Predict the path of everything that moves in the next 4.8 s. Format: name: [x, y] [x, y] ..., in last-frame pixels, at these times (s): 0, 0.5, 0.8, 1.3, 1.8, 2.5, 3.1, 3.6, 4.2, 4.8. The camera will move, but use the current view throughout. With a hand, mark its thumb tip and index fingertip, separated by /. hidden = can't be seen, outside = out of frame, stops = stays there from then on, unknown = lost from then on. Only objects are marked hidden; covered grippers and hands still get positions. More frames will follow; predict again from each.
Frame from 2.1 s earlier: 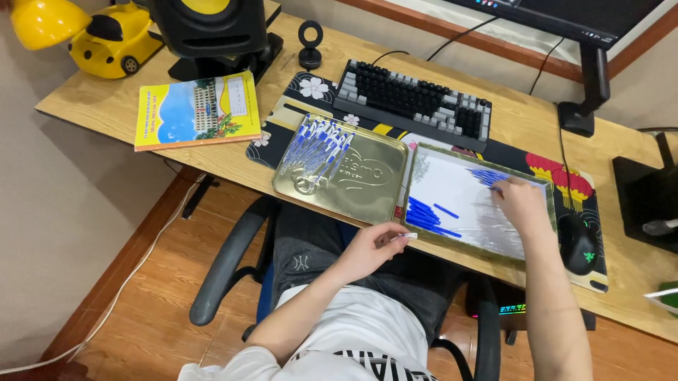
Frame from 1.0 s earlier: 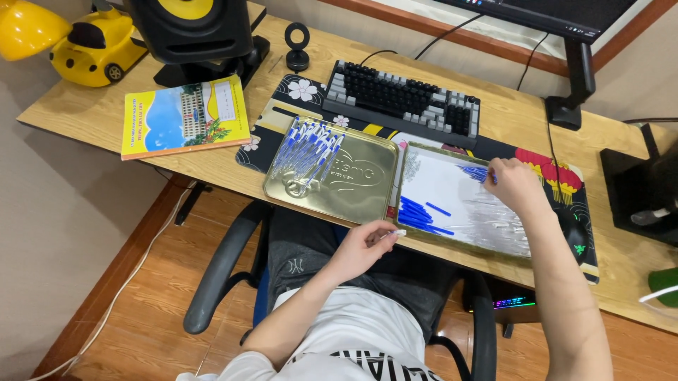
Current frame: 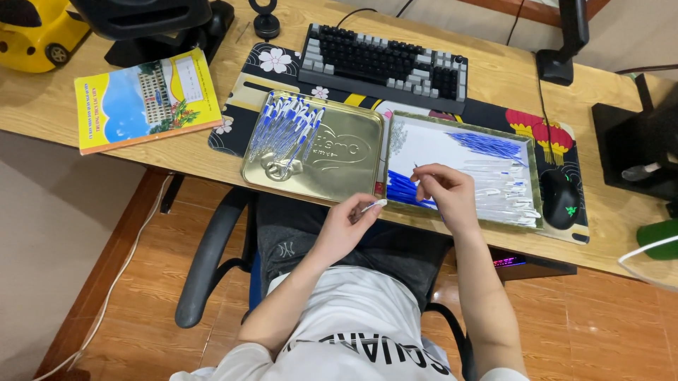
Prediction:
thin blue ink refill: [432, 178] [449, 178] [428, 192] [421, 188] [408, 191] hidden hidden hidden hidden hidden
blue pen plunger: hidden hidden hidden hidden hidden [425, 188] [401, 213] [405, 202] [411, 200] [404, 204]
right hand: [421, 177]/[416, 171] [433, 177]/[432, 169] [394, 209]/[396, 203] [392, 205]/[394, 200] [390, 203]/[385, 210] [421, 191]/[419, 182] [398, 221]/[392, 211] [396, 210]/[396, 200] [399, 208]/[402, 198] [393, 210]/[394, 200]

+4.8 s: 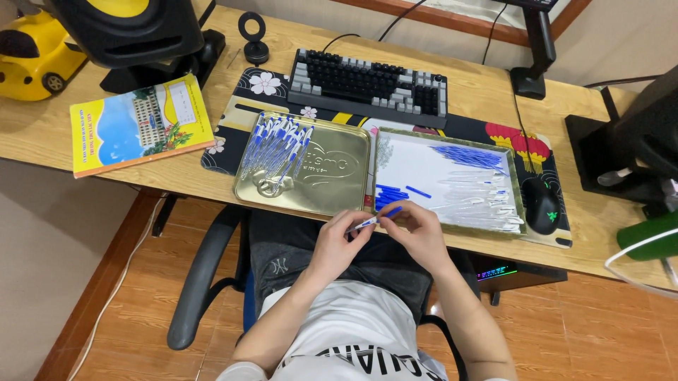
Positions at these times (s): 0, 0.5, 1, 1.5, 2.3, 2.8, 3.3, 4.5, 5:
clear pen barrel with white clip: [361, 225] [362, 225] [364, 228] [353, 231] [370, 235] [374, 227] [379, 239] [356, 221] [341, 202]
black computer mouse: [540, 205] [540, 205] [540, 205] [540, 205] [540, 205] [540, 205] [540, 205] [537, 191] [538, 195]
left hand: [371, 226]/[373, 217] [372, 227]/[373, 218] [373, 230]/[376, 220] [368, 231]/[377, 221] [379, 235]/[385, 221] [373, 231]/[374, 219] [384, 242]/[387, 224] [355, 226]/[367, 211] [342, 210]/[347, 182]
right hand: [381, 221]/[382, 211] [382, 220]/[383, 213] [382, 235]/[380, 207] [360, 235]/[357, 199] [388, 233]/[394, 188] [404, 223]/[404, 184] [389, 244]/[397, 189] [529, 190]/[552, 175] [531, 193]/[553, 178]

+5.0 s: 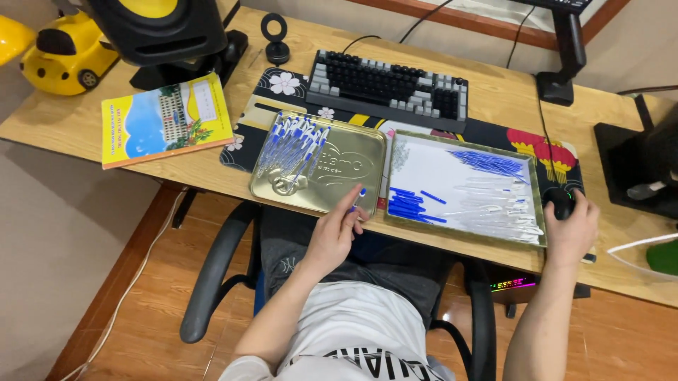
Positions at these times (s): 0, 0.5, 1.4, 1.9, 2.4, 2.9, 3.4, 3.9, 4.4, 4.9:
clear pen barrel with white clip: [353, 206] hidden hidden [440, 311] [317, 150] [316, 153] [305, 161] stops
clear pen barrel with white clip: hidden hidden hidden hidden hidden hidden [479, 213] [392, 243] [388, 206] [377, 209]
left hand: [354, 214]/[360, 187] outside outside/[471, 374] [464, 365]/[489, 342] [323, 156]/[328, 142] [350, 159]/[343, 161] [383, 235]/[384, 234] [375, 227]/[398, 237] [368, 223]/[385, 222] [375, 233]/[381, 214]
right hand: [551, 205]/[576, 191] [550, 204]/[573, 191] [548, 204]/[569, 192] [548, 203]/[568, 193] [547, 205]/[569, 194] [569, 194]/[590, 188] [464, 216]/[462, 209] [415, 245]/[405, 238] [421, 189]/[418, 182] [421, 189]/[417, 184]

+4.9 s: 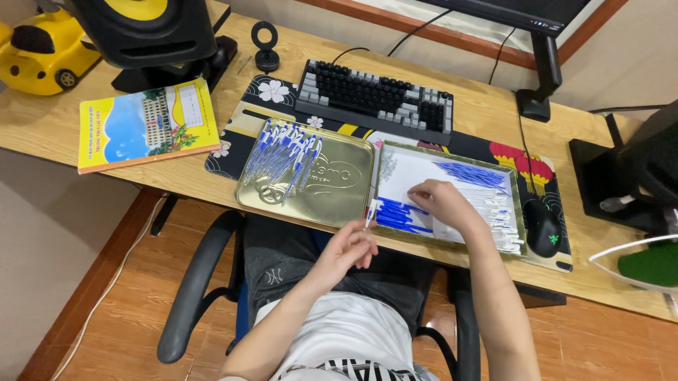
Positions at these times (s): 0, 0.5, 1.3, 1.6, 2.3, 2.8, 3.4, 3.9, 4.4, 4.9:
clear pen barrel with white clip: [369, 219] [362, 215] [362, 222] [366, 239] [355, 230] [351, 229] [353, 231] [349, 227] [348, 233] [360, 244]
small metal spring: hidden [391, 157] [403, 151] [383, 227] [376, 225] [372, 223] hidden hidden hidden hidden
thin blue ink refill: hidden hidden hidden hidden hidden hidden hidden [467, 166] [476, 153] [417, 233]
left hand: [366, 243]/[372, 224] [360, 231]/[370, 226] [360, 229]/[366, 224] [373, 242]/[371, 232] [363, 236]/[361, 224] [361, 234]/[358, 222] [363, 236]/[360, 225] [359, 233]/[355, 222] [365, 235]/[366, 224] [375, 246]/[382, 233]
right hand: [411, 199]/[407, 194] [391, 163]/[391, 159] [403, 154]/[401, 146] [385, 229]/[388, 221] [376, 227]/[379, 222] [374, 224]/[374, 219] [392, 213]/[387, 201] [473, 172]/[470, 173] [472, 174]/[464, 165] [421, 231]/[410, 228]

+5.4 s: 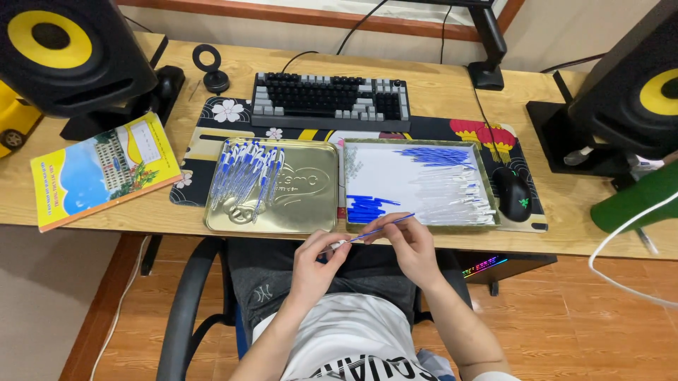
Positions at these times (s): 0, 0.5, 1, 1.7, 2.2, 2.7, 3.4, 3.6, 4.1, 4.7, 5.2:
clear pen barrel with white clip: [333, 247] [327, 246] [323, 244] [326, 246] [325, 247] [330, 247] [338, 247] [332, 245] [329, 247] [325, 244] [340, 226]
thin blue ink refill: [382, 226] [355, 230] hidden hidden hidden hidden hidden hidden hidden hidden hidden
blue pen plunger: hidden hidden hidden [361, 189] [363, 193] [357, 237] [365, 232] [355, 237] [356, 242] [360, 232] [370, 218]
left hand: [348, 245]/[350, 236] [344, 243]/[344, 235] [340, 242]/[340, 233] [343, 242]/[343, 234] [342, 242]/[343, 235] [344, 246]/[345, 237] [350, 247]/[351, 238] [345, 245]/[346, 235] [345, 245]/[344, 238] [343, 240]/[344, 233] [354, 223]/[354, 215]
right hand: [389, 224]/[376, 224] [355, 246]/[349, 227] [366, 211]/[364, 205] [363, 194]/[360, 187] [366, 199]/[364, 193] [349, 246]/[342, 235] [361, 233]/[361, 223] [350, 242]/[349, 233] [353, 243]/[343, 238] [357, 238]/[352, 230] [379, 218]/[373, 213]

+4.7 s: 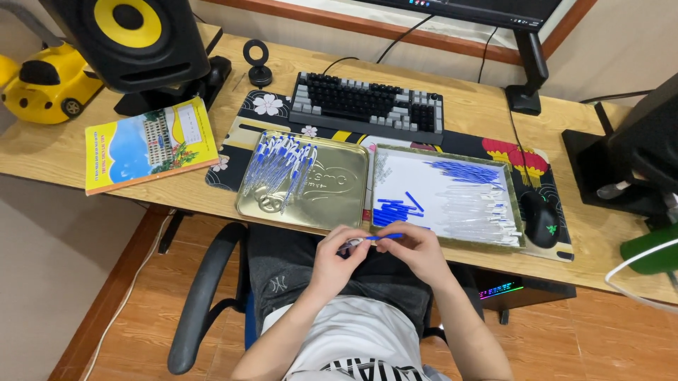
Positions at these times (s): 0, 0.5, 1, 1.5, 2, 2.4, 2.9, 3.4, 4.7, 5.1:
clear pen barrel with white clip: [351, 243] [368, 227] [373, 226] [379, 230] [402, 240] [423, 251] [363, 202] [310, 162] [307, 175] [307, 175]
blue pen plunger: [386, 237] [397, 225] [415, 223] [403, 229] hidden hidden hidden hidden hidden hidden
clear pen barrel with white clip: hidden hidden hidden hidden hidden hidden hidden hidden [437, 193] [328, 233]
left hand: [368, 242]/[370, 235] [382, 226]/[383, 218] [386, 229]/[391, 217] [391, 234]/[393, 224] [412, 246]/[419, 233] [428, 256]/[429, 243] [367, 208]/[370, 189] [307, 178]/[315, 149] [360, 232]/[372, 243] [328, 226]/[322, 205]
right hand: [382, 242]/[378, 234] [406, 225]/[400, 220] [420, 223]/[419, 212] [411, 229]/[410, 223] [398, 255]/[418, 198] [440, 264]/[468, 203] [537, 199]/[543, 184] [539, 211]/[535, 205] [424, 192]/[424, 186] [382, 202]/[379, 197]

